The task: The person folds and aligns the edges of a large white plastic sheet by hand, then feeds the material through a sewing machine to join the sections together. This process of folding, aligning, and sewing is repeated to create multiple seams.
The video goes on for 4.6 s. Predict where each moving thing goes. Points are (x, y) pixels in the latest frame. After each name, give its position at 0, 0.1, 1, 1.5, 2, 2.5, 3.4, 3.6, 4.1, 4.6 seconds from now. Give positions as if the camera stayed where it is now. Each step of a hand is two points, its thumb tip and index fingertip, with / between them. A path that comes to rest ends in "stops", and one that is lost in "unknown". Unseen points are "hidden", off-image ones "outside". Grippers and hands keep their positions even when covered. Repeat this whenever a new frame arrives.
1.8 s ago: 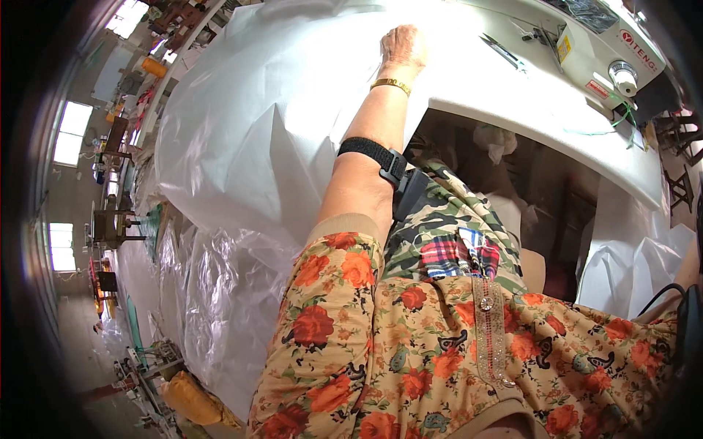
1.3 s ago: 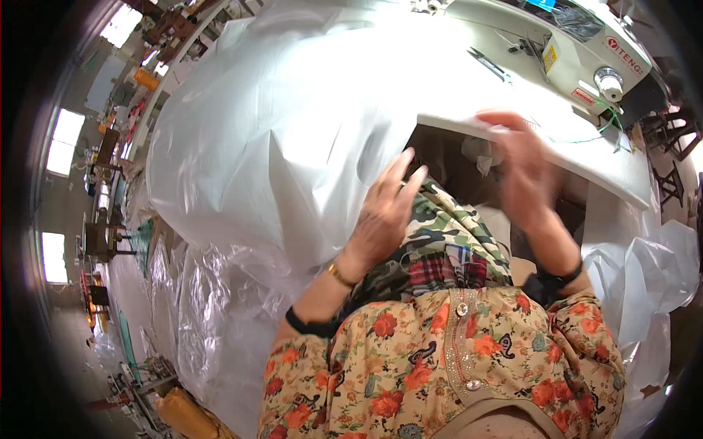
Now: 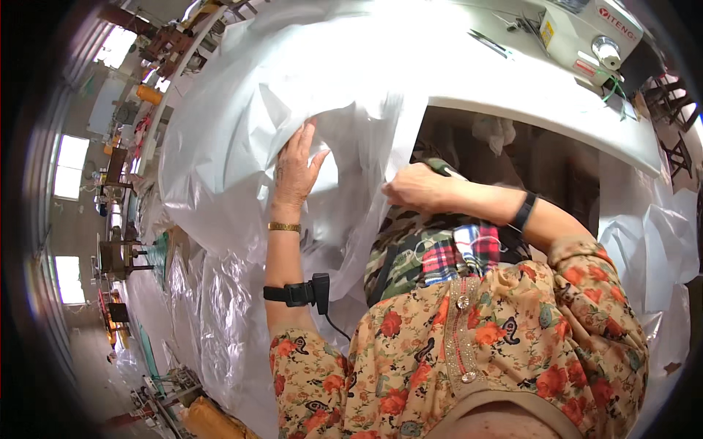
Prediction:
large white plastic sheet: (294, 137) (297, 134) (301, 138) (310, 126) (312, 138) (298, 143) (340, 135) (332, 140) (328, 146) (324, 149)
left hand: (326, 148)/(308, 120) (323, 154)/(306, 125) (316, 186)/(322, 164) (298, 151)/(290, 150) (287, 115)/(247, 124) (272, 132)/(270, 128) (389, 182)/(392, 184) (400, 182)/(405, 183) (414, 189)/(412, 187) (388, 190)/(387, 182)
right hand: (396, 195)/(404, 191) (421, 202)/(440, 189) (383, 157)/(371, 143) (362, 153)/(343, 140) (436, 226)/(453, 216) (394, 183)/(390, 171) (428, 175)/(427, 166) (482, 158)/(483, 136) (419, 199)/(408, 170) (445, 198)/(437, 201)

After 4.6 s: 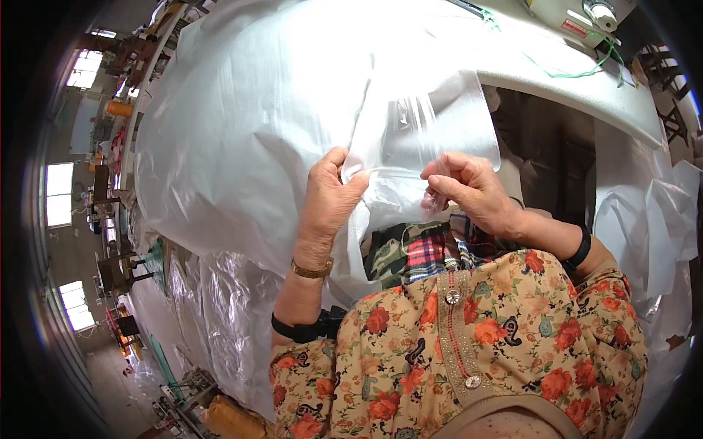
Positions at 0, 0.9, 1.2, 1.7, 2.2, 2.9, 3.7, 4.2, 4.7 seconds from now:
large white plastic sheet: (291, 137) (314, 99) (310, 94) (308, 92) (290, 100) (261, 111) (262, 89) (244, 100) (237, 107)
left hand: (368, 173)/(366, 164) (376, 166)/(386, 166) (372, 154)/(384, 158) (369, 158)/(365, 162) (382, 166)/(373, 168) (388, 163)/(391, 165) (284, 138)/(284, 141) (324, 185)/(329, 183) (352, 178)/(350, 174)
right hand: (432, 178)/(424, 181) (388, 214)/(393, 198) (381, 218)/(394, 208) (387, 147)/(390, 101) (486, 121)/(502, 108) (401, 208)/(416, 197) (346, 135)/(352, 113) (293, 212)/(284, 203) (376, 82)/(368, 69)

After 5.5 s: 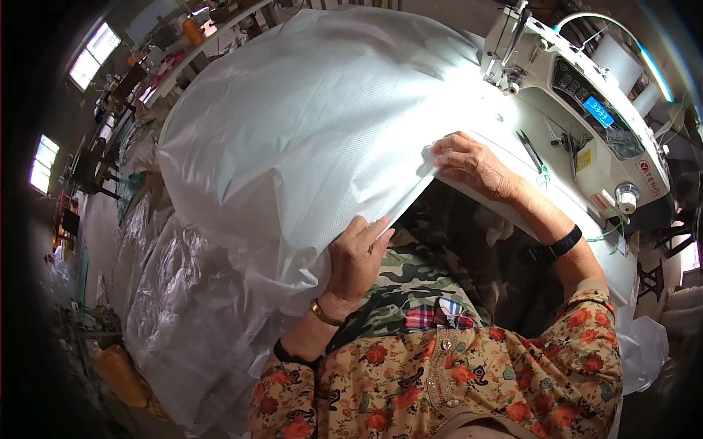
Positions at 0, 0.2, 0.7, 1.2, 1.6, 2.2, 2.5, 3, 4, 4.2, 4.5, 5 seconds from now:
large white plastic sheet: (308, 137) (306, 136) (311, 139) (315, 135) (359, 117) (356, 100) (347, 101) (356, 112) (381, 145) (375, 148) (376, 145) (389, 151)
left hand: (389, 233)/(386, 216) (386, 232)/(387, 218) (372, 232)/(382, 215) (406, 245)/(417, 237) (427, 248)/(420, 251) (442, 178)/(433, 182) (460, 142)/(457, 141) (441, 149)/(443, 124) (384, 107)/(385, 107) (386, 106)/(385, 104) (391, 114)/(388, 111) (382, 216)/(386, 179)
right hand: (446, 173)/(439, 164) (444, 170)/(443, 163) (444, 156)/(454, 141) (453, 132)/(464, 111) (460, 142)/(477, 131) (455, 145)/(472, 127) (467, 136)/(472, 130) (477, 134)/(475, 128) (432, 257)/(438, 254) (468, 277)/(470, 267) (432, 244)/(432, 223) (396, 268)/(386, 275)

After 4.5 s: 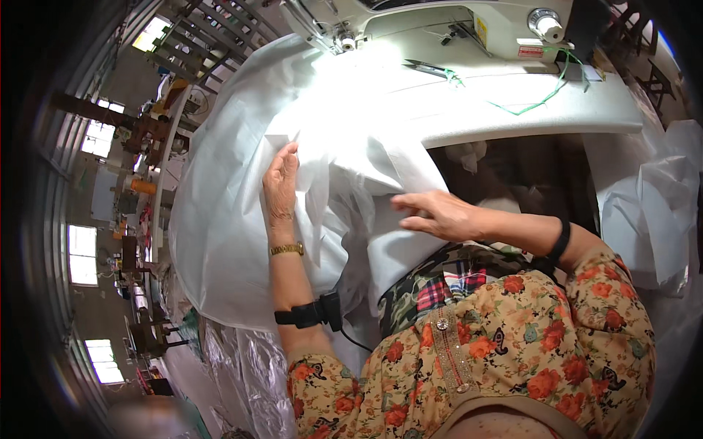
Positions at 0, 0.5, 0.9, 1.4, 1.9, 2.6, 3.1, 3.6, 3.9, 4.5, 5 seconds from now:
large white plastic sheet: (305, 181) (304, 185) (303, 196) (298, 209) (301, 213) (301, 209) (297, 210) (298, 213) (298, 214) (291, 220) (300, 210)
left hand: (291, 152)/(296, 146) (332, 240)/(302, 218) (372, 257)/(373, 266) (351, 267)/(351, 273) (357, 268)/(352, 275) (348, 267)/(344, 273) (340, 265)/(335, 273) (340, 264)/(334, 271) (351, 268)/(339, 273) (371, 249)/(368, 254) (368, 248)/(379, 252)
right hand: (402, 226)/(396, 205) (381, 269)/(378, 279) (381, 266)/(375, 269) (391, 250)/(389, 256) (386, 254)/(390, 262) (391, 218)/(395, 208) (386, 251)/(380, 235) (394, 284)/(399, 274) (391, 287)/(399, 277) (382, 296)/(394, 285) (386, 297)/(385, 286)

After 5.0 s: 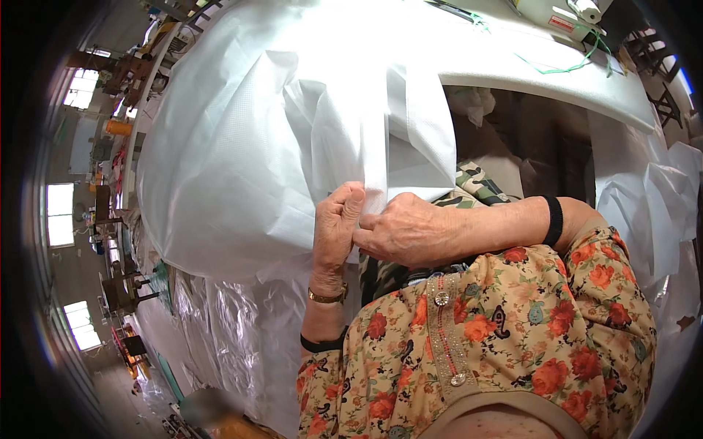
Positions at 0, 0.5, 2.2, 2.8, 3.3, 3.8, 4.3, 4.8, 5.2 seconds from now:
large white plastic sheet: (286, 137) (283, 141) (250, 126) (256, 108) (234, 116) (239, 118) (271, 129) (264, 153) (258, 161)
left hand: (360, 189)/(371, 195) (360, 187)/(359, 195) (368, 199)/(379, 199) (369, 191)/(367, 205) (272, 167)/(275, 171) (318, 191)/(324, 184) (382, 210)/(385, 196) (376, 202)/(374, 201) (362, 207)/(362, 201)
right hand: (375, 247)/(375, 235) (407, 160)/(416, 152) (364, 292)/(372, 270) (362, 276)/(353, 270) (372, 151)/(386, 112) (308, 190)/(296, 181) (349, 191)/(342, 179) (393, 167)/(399, 157) (324, 149)/(329, 144)

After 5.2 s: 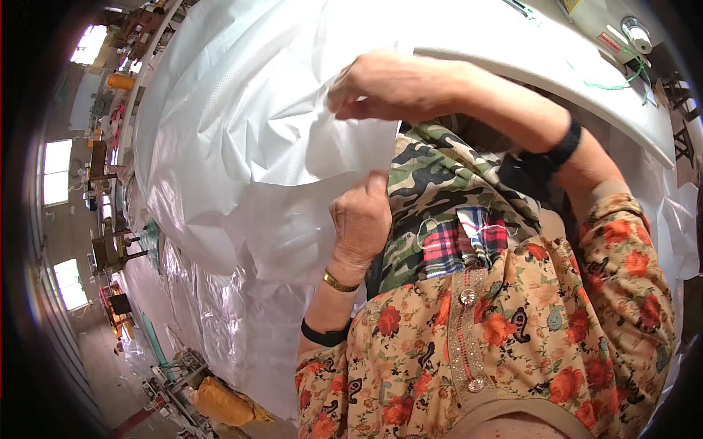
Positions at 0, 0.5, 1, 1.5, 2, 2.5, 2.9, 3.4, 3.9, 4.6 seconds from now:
large white plastic sheet: (264, 121) (267, 132) (272, 133) (268, 129) (263, 115) (266, 120) (275, 104) (283, 66) (274, 58) (268, 47)
left hand: (377, 186)/(379, 180) (382, 181)/(383, 177) (393, 193)/(387, 186) (379, 188)/(373, 155) (382, 178)/(378, 147) (388, 181)/(387, 161) (390, 198)/(397, 181) (402, 194)/(411, 187) (412, 112)/(403, 125) (421, 11)/(420, 18)
right hand: (345, 115)/(350, 110) (404, 169)/(388, 158) (409, 176)/(397, 167) (395, 185)/(399, 171) (388, 144)/(396, 119) (412, 88)/(425, 57) (420, 52)/(424, 19) (421, 18)/outside (415, 15)/outside (433, 7)/outside

